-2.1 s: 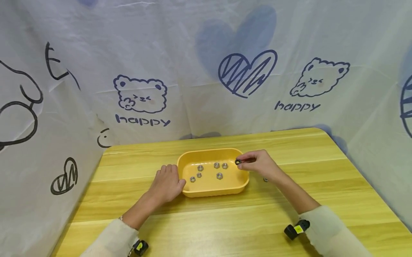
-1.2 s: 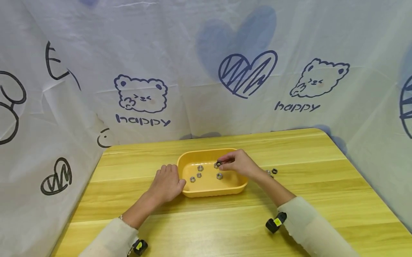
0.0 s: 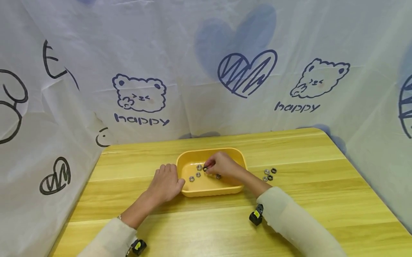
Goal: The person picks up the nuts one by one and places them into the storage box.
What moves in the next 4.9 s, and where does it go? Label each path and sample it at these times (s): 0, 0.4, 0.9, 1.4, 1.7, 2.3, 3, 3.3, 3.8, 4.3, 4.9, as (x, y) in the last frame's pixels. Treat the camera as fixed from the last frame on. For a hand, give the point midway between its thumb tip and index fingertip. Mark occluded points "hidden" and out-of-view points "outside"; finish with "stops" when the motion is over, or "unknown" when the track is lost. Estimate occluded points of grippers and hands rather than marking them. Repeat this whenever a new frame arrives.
right hand: (204, 168) (204, 171) (203, 171) (203, 172) (203, 171) (210, 165) (217, 163) (224, 162) (239, 160) (251, 158) (263, 158)

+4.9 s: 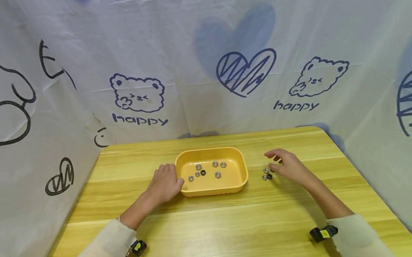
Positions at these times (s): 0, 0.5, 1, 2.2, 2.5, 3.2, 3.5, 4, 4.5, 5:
black hex nut: (273, 170) (273, 170) (273, 170) (273, 170) (273, 167) (273, 164) (271, 163) (265, 160) (256, 159) (244, 157)
right hand: (263, 158) (268, 159) (268, 164) (267, 168) (268, 166) (268, 163) (266, 162) (260, 158) (252, 157) (241, 157)

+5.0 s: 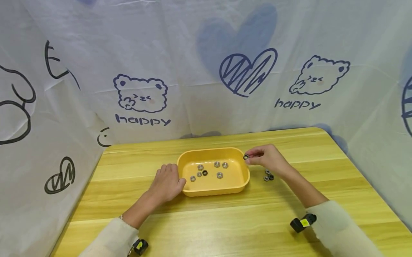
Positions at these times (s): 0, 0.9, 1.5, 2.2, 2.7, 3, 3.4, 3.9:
black hex nut: (245, 157) (228, 157) (218, 161) (211, 167) (210, 170) stops
right hand: (242, 157) (225, 157) (216, 160) (209, 167) stops

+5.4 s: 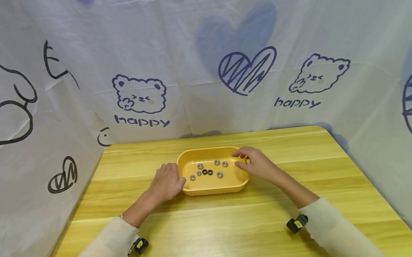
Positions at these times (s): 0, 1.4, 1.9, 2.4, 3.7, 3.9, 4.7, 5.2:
black hex nut: (271, 176) (271, 176) (271, 176) (271, 176) (272, 169) (271, 167) (265, 160) (258, 158)
right hand: (232, 158) (262, 166) (264, 172) (265, 175) (267, 167) (266, 166) (260, 160) (255, 158)

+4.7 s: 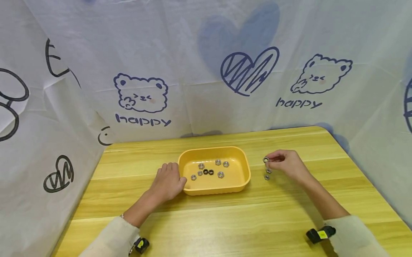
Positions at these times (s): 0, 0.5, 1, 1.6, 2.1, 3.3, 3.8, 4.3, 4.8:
black hex nut: (266, 160) (260, 158) (253, 157) (241, 156) (233, 157) (219, 161) (215, 166) stops
right hand: (262, 160) (256, 159) (250, 157) (239, 156) (231, 157) (217, 161) (214, 166) stops

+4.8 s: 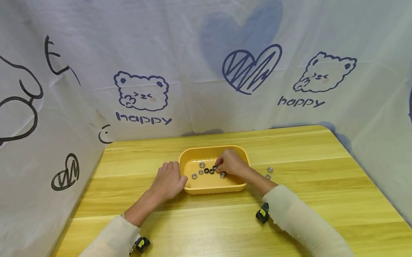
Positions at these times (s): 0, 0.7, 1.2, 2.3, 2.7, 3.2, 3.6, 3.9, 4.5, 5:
right hand: (214, 167) (214, 161) (216, 162) (238, 156) (248, 156) (257, 159) (261, 161) (262, 163) (264, 167) (264, 168)

